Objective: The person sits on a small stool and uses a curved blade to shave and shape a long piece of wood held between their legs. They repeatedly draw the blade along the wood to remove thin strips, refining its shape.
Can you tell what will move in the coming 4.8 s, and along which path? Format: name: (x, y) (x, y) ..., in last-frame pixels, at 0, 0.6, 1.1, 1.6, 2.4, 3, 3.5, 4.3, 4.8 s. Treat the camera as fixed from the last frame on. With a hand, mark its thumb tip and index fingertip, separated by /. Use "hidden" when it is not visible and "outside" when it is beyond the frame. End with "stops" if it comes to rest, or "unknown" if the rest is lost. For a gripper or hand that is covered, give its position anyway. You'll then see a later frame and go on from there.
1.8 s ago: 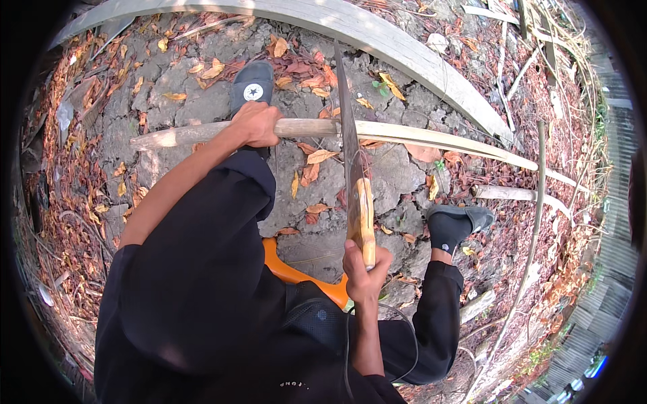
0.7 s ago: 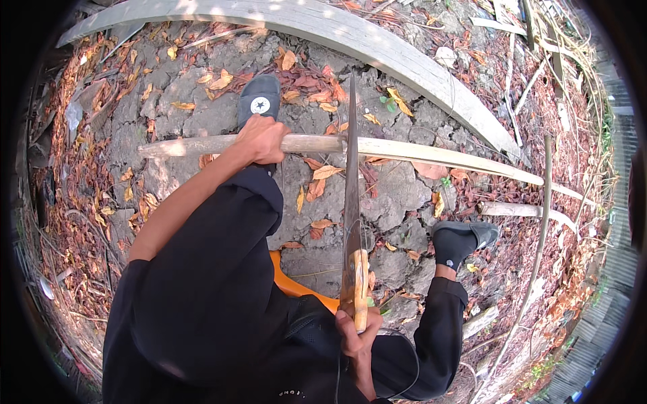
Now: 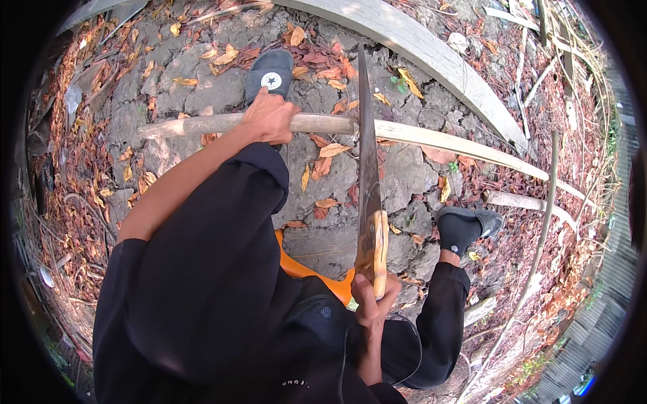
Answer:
hand saw with wooden handle: (370, 192) (371, 211) (365, 177) (372, 220) (371, 183) (362, 176) (376, 215) (370, 183) (375, 207)
long partly shaved wooden pole: (391, 130) (395, 131) (393, 131) (398, 134) (398, 134) (401, 130) (406, 136) (394, 131) (397, 130)
right hand: (359, 274)/(363, 288) (361, 291)/(364, 306) (351, 257)/(356, 274) (359, 296)/(362, 310) (362, 271)/(366, 288) (350, 264)/(350, 283) (362, 291)/(361, 306) (368, 276)/(367, 296) (367, 295)/(367, 312)

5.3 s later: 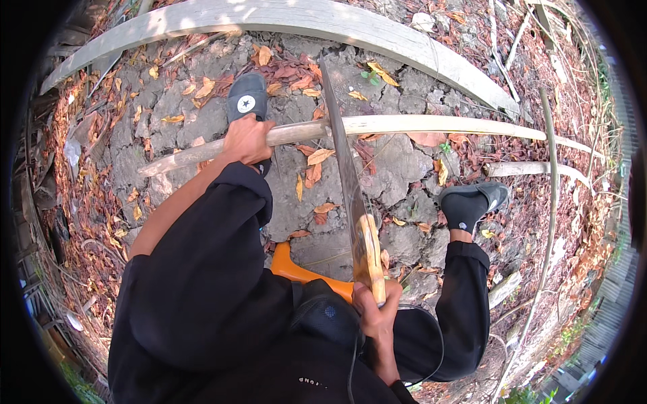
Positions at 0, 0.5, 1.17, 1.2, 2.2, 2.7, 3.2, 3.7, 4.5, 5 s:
hand saw with wooden handle: (354, 197) (345, 169) (395, 207) (393, 204) (357, 214) (343, 168) (350, 198) (352, 201) (348, 161) (351, 176)
right hand: (352, 278)/(356, 293) (351, 260)/(355, 277) (394, 326)/(399, 337) (391, 323)/(396, 334) (351, 300)/(353, 309) (340, 263)/(347, 277) (343, 278)/(347, 291) (348, 259)/(348, 274) (351, 265)/(357, 278) (357, 276)/(361, 293)

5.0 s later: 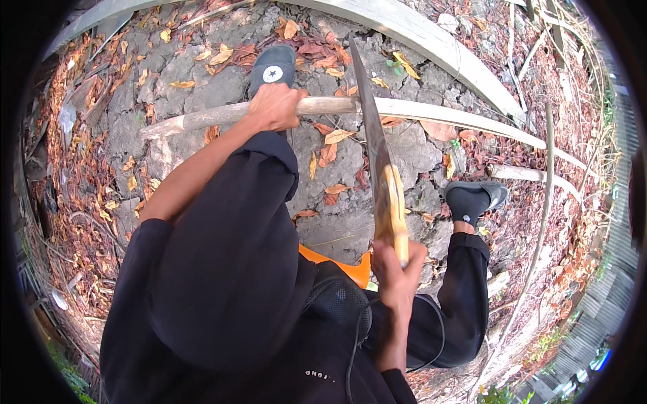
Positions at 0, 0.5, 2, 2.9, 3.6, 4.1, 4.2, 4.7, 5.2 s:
hand saw with wooden handle: (380, 160) (393, 200) (390, 189) (381, 167) (383, 195) (380, 157) (380, 185) (392, 192) (385, 186)
right hand: (379, 259)/(381, 277) (388, 285)/(386, 298) (374, 288)/(378, 284) (394, 247)/(382, 277) (386, 307)/(386, 296) (390, 237)/(383, 260) (386, 262)/(378, 278) (400, 284)/(394, 290) (388, 280)/(384, 283)

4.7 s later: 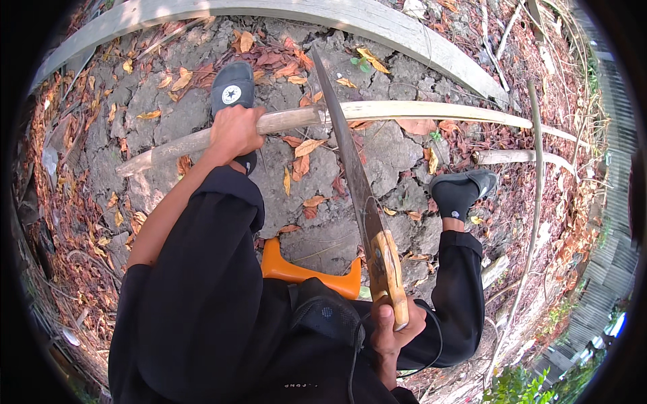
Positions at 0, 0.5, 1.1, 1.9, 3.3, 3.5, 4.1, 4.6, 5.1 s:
hand saw with wooden handle: (365, 204) (358, 198) (356, 185) (350, 194) (347, 166) (355, 202) (349, 190) (360, 186) (364, 221)
right hand: (382, 300)/(379, 304) (369, 297)/(369, 297) (381, 274)/(371, 291) (356, 269)/(357, 280) (357, 250)/(357, 265) (362, 274)/(360, 284) (359, 264)/(359, 278) (371, 274)/(371, 289) (376, 330)/(375, 338)

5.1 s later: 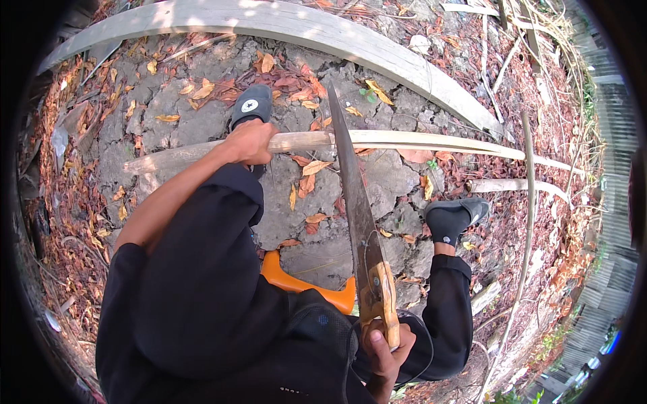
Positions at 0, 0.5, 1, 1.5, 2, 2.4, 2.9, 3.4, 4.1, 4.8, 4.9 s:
hand saw with wooden handle: (363, 230) (346, 192) (352, 223) (349, 188) (357, 214) (358, 204) (353, 213) (352, 209) (361, 220) (358, 212) (356, 208)
long partly shaved wooden pole: (372, 138) (369, 131) (367, 136) (360, 130) (367, 126) (369, 126) (369, 126) (369, 120) (379, 131) (375, 131) (372, 132)
left hand: (261, 146)/(272, 136) (259, 145)/(269, 134) (259, 147)/(268, 138) (260, 145)/(269, 135) (263, 138)/(273, 129) (261, 138)/(271, 128) (261, 137)/(270, 127) (260, 136)/(267, 125) (257, 156)/(258, 151) stops
right hand: (370, 331)/(370, 341) (348, 292)/(350, 311) (353, 304)/(357, 325) (346, 278)/(350, 296) (352, 297)/(356, 310) (355, 298)/(357, 314) (346, 295)/(350, 311) (347, 301)/(350, 316) (348, 316)/(353, 331) (351, 303)/(352, 310) (353, 305)/(353, 311)

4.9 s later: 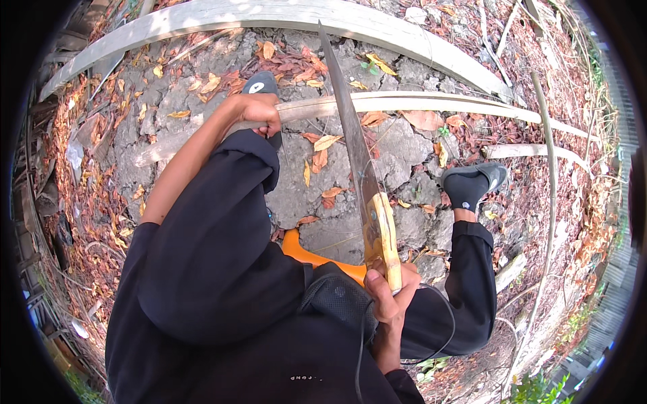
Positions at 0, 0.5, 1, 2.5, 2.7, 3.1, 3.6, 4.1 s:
hand saw with wooden handle: (365, 172) (363, 175) (360, 145) (368, 173) (363, 146) (367, 180) stops
left hand: (269, 134)/(270, 131) (271, 136)/(272, 132) (271, 137)/(270, 134) (280, 126)/(286, 112) (276, 138)/(284, 129) (275, 140)/(285, 130) (274, 138)/(284, 131) (278, 125)/(287, 99)
right hand: (368, 272)/(369, 279) (360, 261)/(364, 271) (356, 245)/(361, 258) (394, 292)/(384, 297) (400, 244)/(383, 276) (403, 280)/(384, 308) (402, 274)/(383, 306) (402, 272)/(383, 300)

